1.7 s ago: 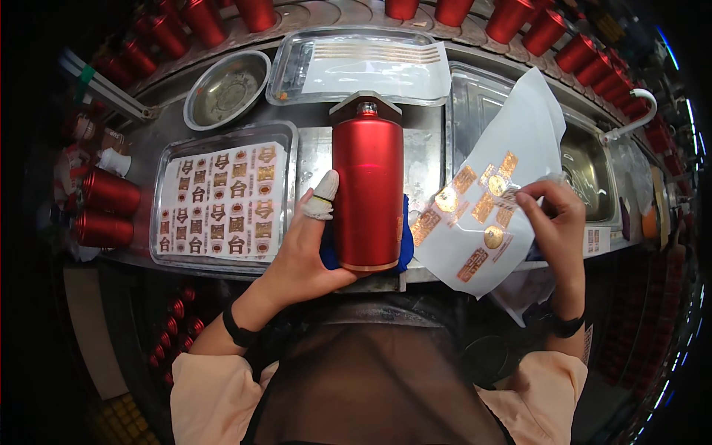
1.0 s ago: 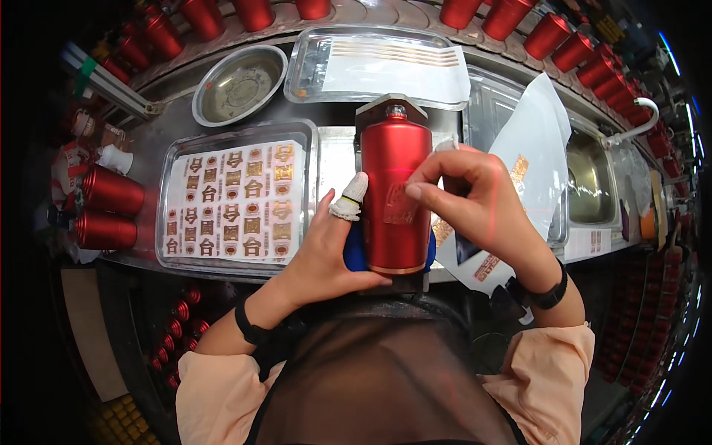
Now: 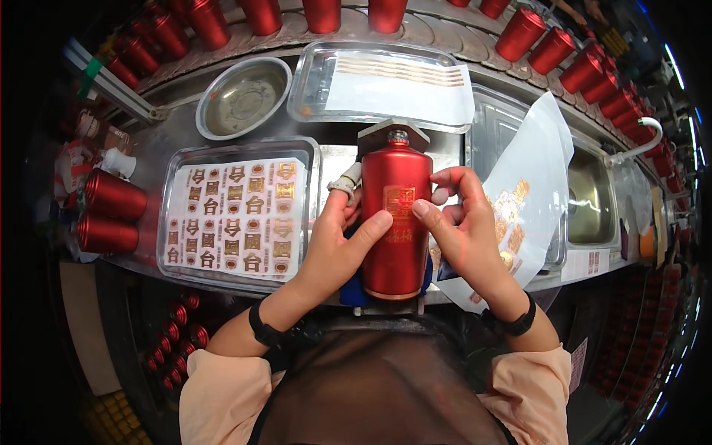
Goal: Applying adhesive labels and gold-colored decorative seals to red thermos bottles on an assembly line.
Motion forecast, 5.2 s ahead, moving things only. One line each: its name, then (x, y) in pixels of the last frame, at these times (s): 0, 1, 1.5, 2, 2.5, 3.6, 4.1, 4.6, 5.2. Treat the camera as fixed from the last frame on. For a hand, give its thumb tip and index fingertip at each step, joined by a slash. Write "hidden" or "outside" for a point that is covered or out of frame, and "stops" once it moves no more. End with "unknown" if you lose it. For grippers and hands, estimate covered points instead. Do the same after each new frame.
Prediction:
dark scraper card: hidden hidden hidden (450, 262) hidden hidden hidden hidden (473, 241)
left hand: (386, 216)/(368, 178) (388, 213)/(370, 172) (391, 218)/(371, 177) (373, 206)/(362, 170) (385, 218)/(369, 179) (389, 219)/(371, 177) (390, 220)/(372, 179) (390, 230)/(368, 183) (401, 238)/(369, 181)
right hand: (418, 205)/(437, 184) (409, 209)/(434, 180) (410, 213)/(436, 182) (431, 211)/(437, 180) (412, 213)/(434, 181) (410, 214)/(435, 181) (418, 214)/(437, 181) (436, 222)/(444, 193) (479, 189)/(466, 193)

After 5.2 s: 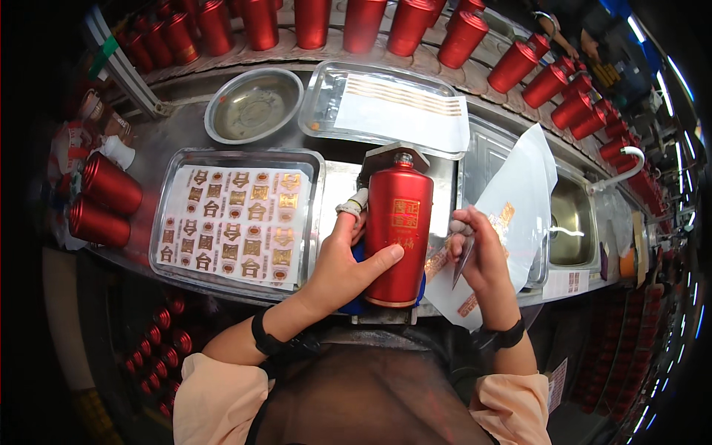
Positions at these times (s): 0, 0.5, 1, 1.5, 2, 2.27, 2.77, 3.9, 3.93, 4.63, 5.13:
red thermos bottle: (397, 231) (399, 232) (401, 233) (399, 231) (390, 236) (391, 233) (389, 236) (397, 226) (397, 226) (410, 217) (408, 237)
gold decal label: (404, 224) (404, 224) (404, 224) (404, 224) (404, 224) (404, 224) (404, 224) (404, 224) (404, 224) (410, 220) (401, 257)
dark scraper card: (463, 258) (440, 240) (412, 271) (384, 285) (400, 233) (404, 290) (447, 272) (434, 222) (424, 238) hidden hidden
left hand: (401, 250)/(372, 197) (401, 250)/(376, 208) (386, 242)/(371, 197) (371, 236)/(371, 197) (371, 232)/(372, 198) (374, 231)/(364, 190) (400, 252)/(412, 221) (385, 224)/(394, 189) (383, 223)/(391, 188) (418, 159)/(396, 159) (386, 169)/(372, 168)
right hand: (470, 210)/(457, 214) (431, 245)/(445, 224) (424, 287)/(419, 280) (397, 299)/(387, 287) (401, 247)/(404, 231) (412, 274)/(413, 264) (433, 281)/(441, 268) (428, 224)/(432, 217) (421, 243)/(422, 236) (452, 281)/(461, 251) (400, 322)/(437, 245)

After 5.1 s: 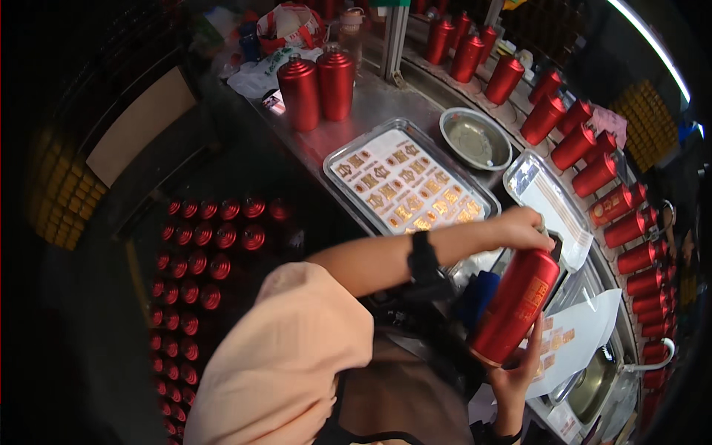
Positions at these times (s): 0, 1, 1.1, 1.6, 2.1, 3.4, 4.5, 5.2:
red thermos bottle: (515, 303) (273, 247) (272, 245) (276, 248) (275, 251) (275, 251) hidden (271, 249)
left hand: (549, 246)/(536, 242) (276, 244)/(263, 240) (276, 243)/(263, 238) (266, 240)/(256, 237) (210, 250)/(201, 247) (240, 246)/(229, 241) unknown
right hand: (486, 348)/(542, 313) (505, 347)/(520, 311) (504, 346)/(519, 311) (503, 339)/(516, 305) unknown

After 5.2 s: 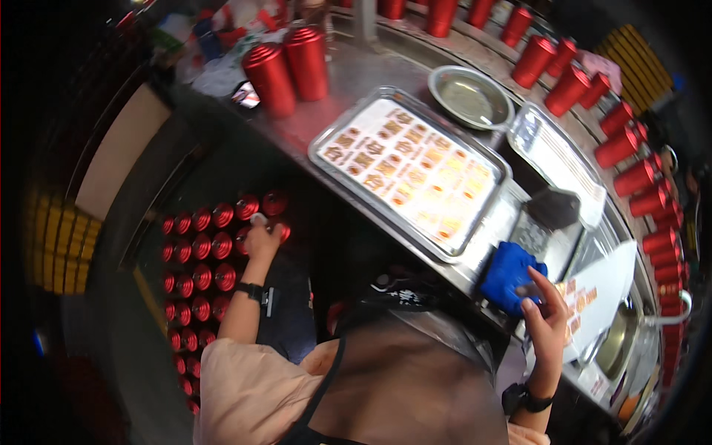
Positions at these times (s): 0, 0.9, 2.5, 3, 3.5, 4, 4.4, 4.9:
dark scraper card: (528, 293) (556, 337) (565, 340) (564, 342) (562, 341) (555, 338) (548, 341) (546, 336)
red thermos bottle: (307, 63) (307, 63) (314, 67) (333, 64) (369, 59) (605, 220) (582, 261) (569, 257)
left hand: (277, 225)/(261, 220) (393, 195)/(394, 189) (316, 41)/(284, 28) (331, 52)/(308, 26) (353, 43)/(328, 9) (545, 200)/(546, 124) (567, 250)/(561, 199) (563, 239)/(549, 203)
right hand: (524, 302)/(532, 270) (558, 302)/(551, 302) (579, 302)/(565, 309) (578, 304)/(563, 315) (576, 304)/(560, 315) (566, 301)/(553, 301) (560, 306)/(551, 303) (554, 302)/(546, 298)

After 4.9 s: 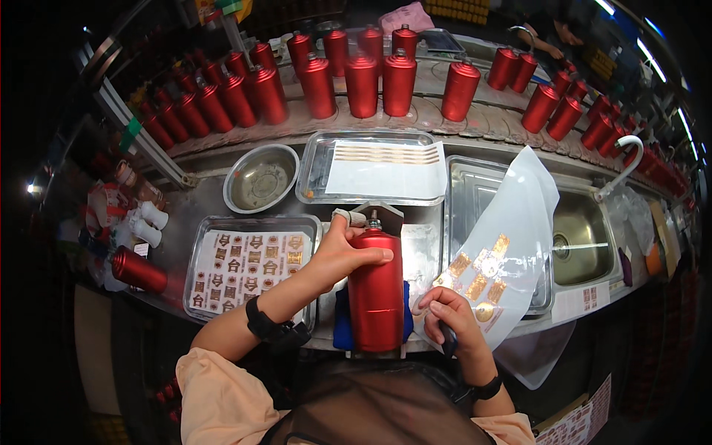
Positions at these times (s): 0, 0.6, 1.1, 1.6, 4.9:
dark scraper card: (447, 338) (459, 338) (497, 322) hidden hidden
red thermos bottle: (376, 287) (374, 280) (378, 269) stops
left hand: (390, 253)/(368, 222) (371, 250)/(346, 222) (268, 257)/(266, 254) (211, 282)/(213, 290) unknown
right hand: (433, 305)/(423, 306) (449, 302)/(440, 306) (499, 286)/(493, 288) (528, 259)/(524, 269) unknown

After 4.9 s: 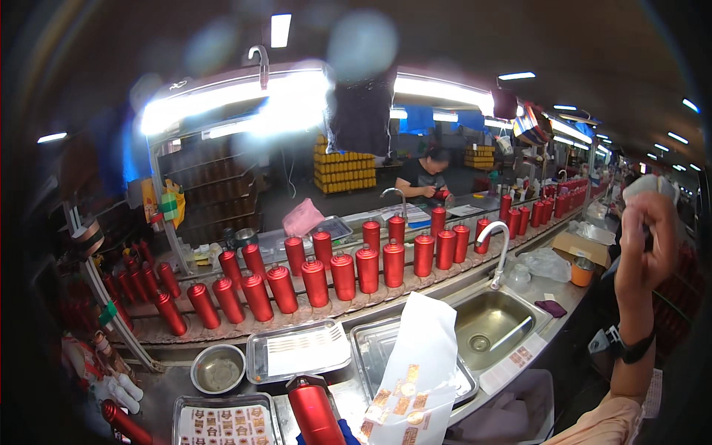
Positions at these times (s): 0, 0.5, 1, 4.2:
right hand: (634, 214)/(634, 208) (643, 163)/(646, 164) (660, 197)/(665, 197) (645, 372)/(643, 382)

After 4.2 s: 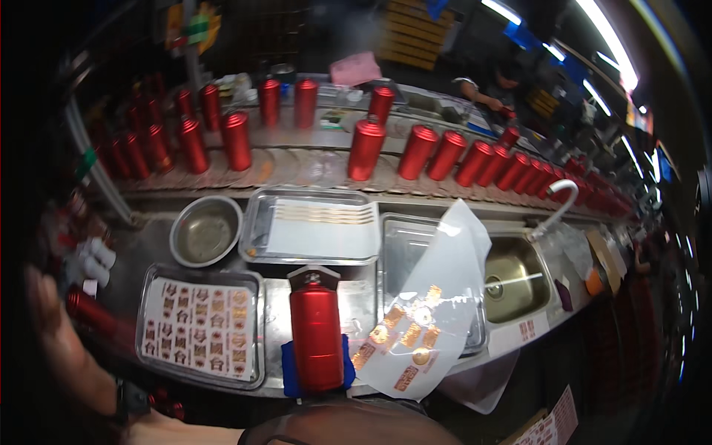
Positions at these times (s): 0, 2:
red thermos bottle: (136, 155) (178, 152)
right hand: (583, 428)/(576, 434) (587, 396)/(581, 398)

